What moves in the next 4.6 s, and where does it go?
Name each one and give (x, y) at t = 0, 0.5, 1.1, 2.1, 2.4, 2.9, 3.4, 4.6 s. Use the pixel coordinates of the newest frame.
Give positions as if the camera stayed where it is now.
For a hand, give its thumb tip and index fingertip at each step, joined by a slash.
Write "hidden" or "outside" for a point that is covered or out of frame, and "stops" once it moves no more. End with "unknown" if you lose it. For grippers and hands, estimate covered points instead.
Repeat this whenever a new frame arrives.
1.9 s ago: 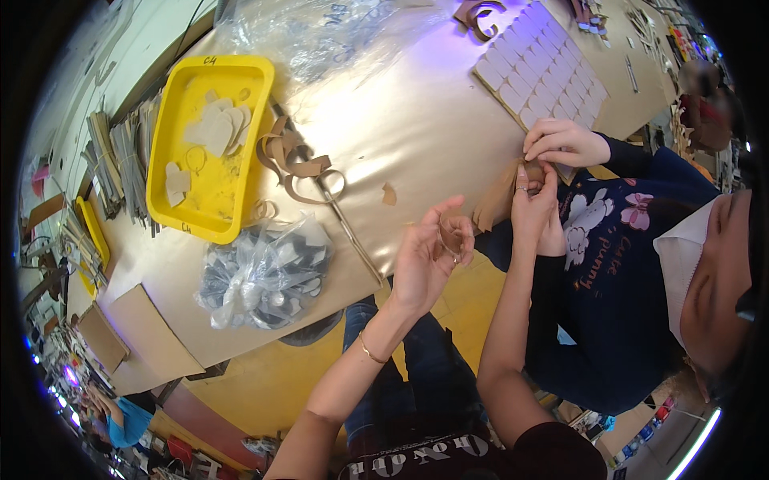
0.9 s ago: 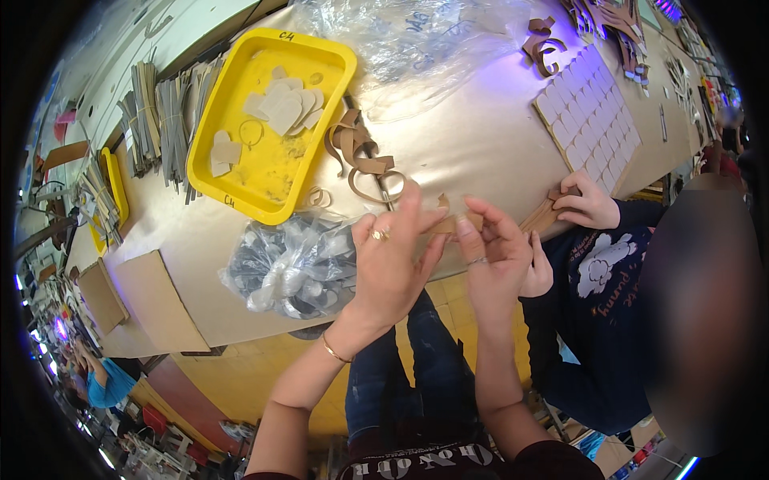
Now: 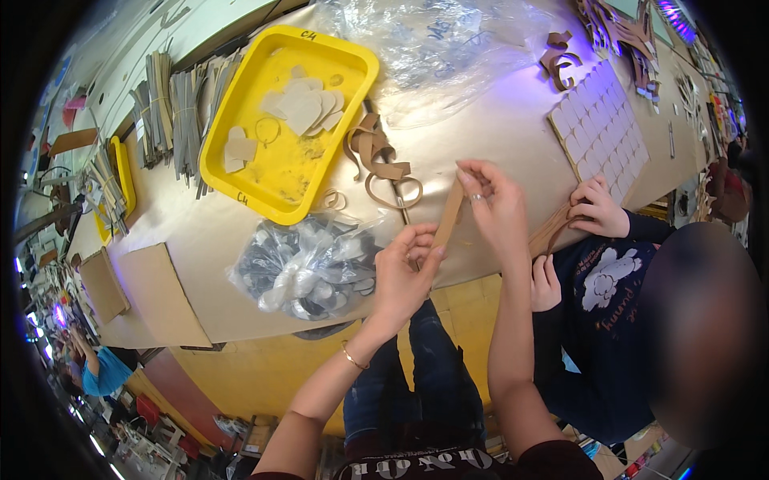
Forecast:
brown leather strip: (449, 212) (451, 144) (555, 79) (537, 74) stops
brown leather strip: hidden hidden hidden (362, 192) (397, 207) (427, 190) (419, 205) (484, 200)
bunch of curled brown leather strips: (373, 146) (373, 146) (373, 146) (444, 171) (452, 182) (509, 195) hidden hidden
left hand: (442, 248)/(437, 226) (423, 261)/(419, 236) (380, 253)/(373, 231) (366, 183)/(364, 185) (396, 186)/(389, 165) (425, 202)/(416, 194) (427, 226)/(439, 206) (466, 171)/(472, 163)
right hand: (468, 174)/(466, 165) (461, 123)/(463, 110) (571, 72)/(579, 56) (472, 158)/(461, 171) (481, 177)/(470, 186) (538, 192)/(519, 192) (442, 269)/(446, 265) (550, 237)/(562, 237)

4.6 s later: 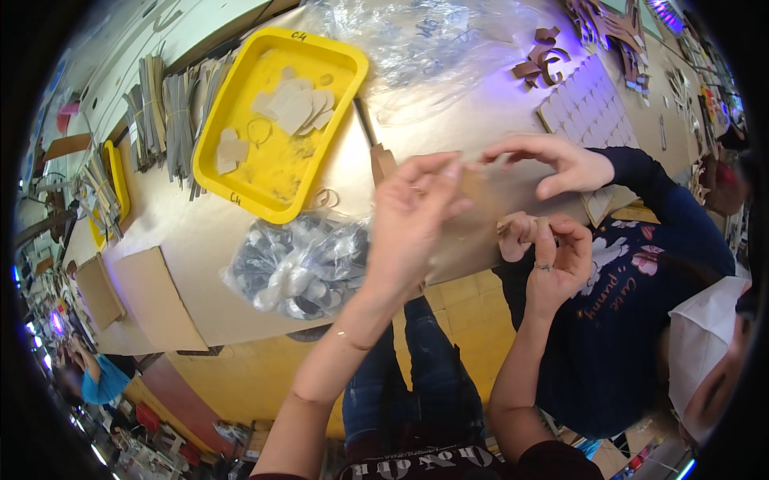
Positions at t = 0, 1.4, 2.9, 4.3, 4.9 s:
brown leather strip: (473, 192) (419, 179) (352, 213) (419, 186) (444, 177)
bunch of curled brown leather strips: hidden (407, 200) (416, 203) (526, 175) hidden
left hand: (455, 164)/(460, 157) (407, 172)/(398, 156) (228, 201)/(353, 174) (347, 178)/(362, 163) (370, 177)/(385, 171)
right hand: (541, 228)/(553, 228) (428, 165)/(429, 162) (399, 245)/(404, 246) (483, 189)/(471, 195) (516, 172)/(499, 173)

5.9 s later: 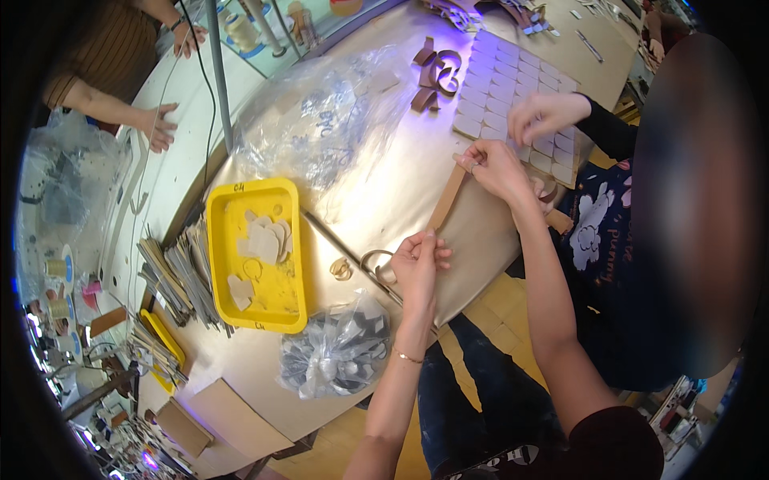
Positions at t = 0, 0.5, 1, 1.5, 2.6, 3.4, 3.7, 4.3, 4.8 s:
brown leather strip: (447, 197) (447, 186) (447, 185) (448, 186) (421, 137) (411, 96) (411, 96) (411, 96) hidden
brown leather strip: (379, 266) (379, 266) (379, 266) (379, 266) (379, 266) (397, 268) (390, 274) (373, 261) (367, 292)
left hand: (431, 230)/(434, 235) (429, 215)/(429, 225) (429, 216)/(425, 227) (434, 215)/(429, 225) (444, 331)/(437, 335) (379, 302)/(358, 287) (357, 263)/(357, 256) (304, 255)/(311, 244) (289, 305)/(299, 290)
right hand: (457, 157)/(467, 160) (458, 155)/(469, 156) (463, 156)/(471, 147) (474, 155)/(478, 145) (452, 122)/(459, 116) (408, 270)/(408, 275) (412, 288)/(406, 290) (440, 269)/(429, 259) (444, 283)/(432, 275)

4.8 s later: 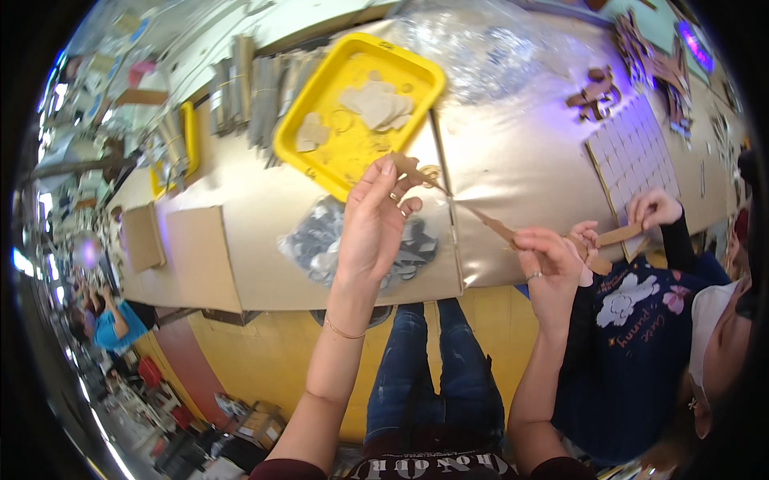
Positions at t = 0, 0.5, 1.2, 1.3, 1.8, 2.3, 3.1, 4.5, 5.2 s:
brown leather strip: (463, 205) (250, 347) (167, 331) (147, 287) (138, 230) (143, 199) hidden hidden hidden
stack of brown leather strips: hidden hidden hidden hidden hidden hidden hidden (334, 381) (269, 369)
left hand: (387, 164)/(404, 159) (175, 346)/(176, 346) (137, 325)/(142, 317) (127, 290)/(132, 283) (120, 225)/(125, 220) (134, 198)/(128, 192) (192, 317)/(176, 302) (324, 360)/(333, 338) (251, 355)/(254, 336)
right hand: (521, 247)/(520, 233) (359, 346)/(338, 358) (268, 232)/(269, 220) (277, 223)/(280, 216) (277, 232)/(287, 227) (266, 235)/(268, 230) (259, 229)/(259, 223) (360, 409)/(372, 391) (578, 299)/(616, 319)

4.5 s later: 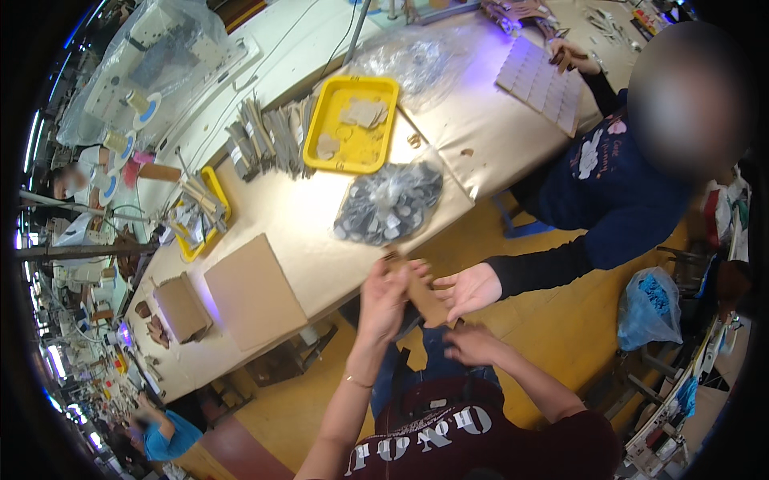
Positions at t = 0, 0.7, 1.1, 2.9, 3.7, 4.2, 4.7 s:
stack of brown leather strips: (419, 292) (355, 340) (351, 357) (333, 406) (337, 404) (345, 399) (256, 360)
round black stool: (390, 308) (390, 308) (390, 308) (403, 314) (407, 292) hidden hidden
left hand: (405, 268)/(403, 256) (335, 329)/(332, 315) (330, 350)/(329, 339) (324, 398)/(327, 395) (331, 395)/(332, 393) (337, 395)/(335, 390) (258, 361)/(242, 348)
right hand: (449, 354)/(451, 335) (542, 156)/(577, 155) (498, 174)/(527, 162) (423, 315)/(434, 315) (405, 282)/(403, 280) (414, 263)/(418, 261) (306, 345)/(304, 333)

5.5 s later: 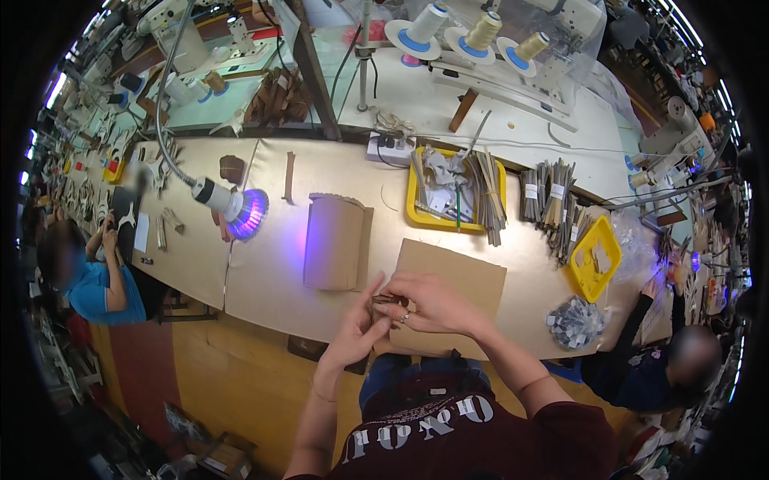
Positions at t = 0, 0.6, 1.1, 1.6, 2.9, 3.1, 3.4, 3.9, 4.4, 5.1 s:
stack of brown leather strips: (389, 302) (377, 273) (389, 259) (349, 268) (426, 289) (443, 279) (448, 271) (442, 274) (466, 266) (442, 256)
tan rubber bands: hidden hidden hidden hidden hidden hidden hidden hidden (505, 264) (472, 288)
left hand: (388, 314)/(384, 280) (380, 277)/(389, 287) (392, 265)/(398, 279) (353, 272)/(361, 284) (428, 291)/(435, 300) (444, 284)/(449, 294) (452, 277)/(454, 286) (449, 281)/(453, 289) (488, 274)/(481, 272) (448, 256)/(442, 256)
right hand: (387, 308)/(388, 296) (510, 171)/(513, 169) (501, 183)/(502, 184) (418, 189)/(421, 188) (576, 267)/(578, 267) (578, 267)/(578, 267) (578, 267)/(578, 266) (593, 284)/(596, 284) (508, 265)/(505, 265) (480, 281)/(475, 284)

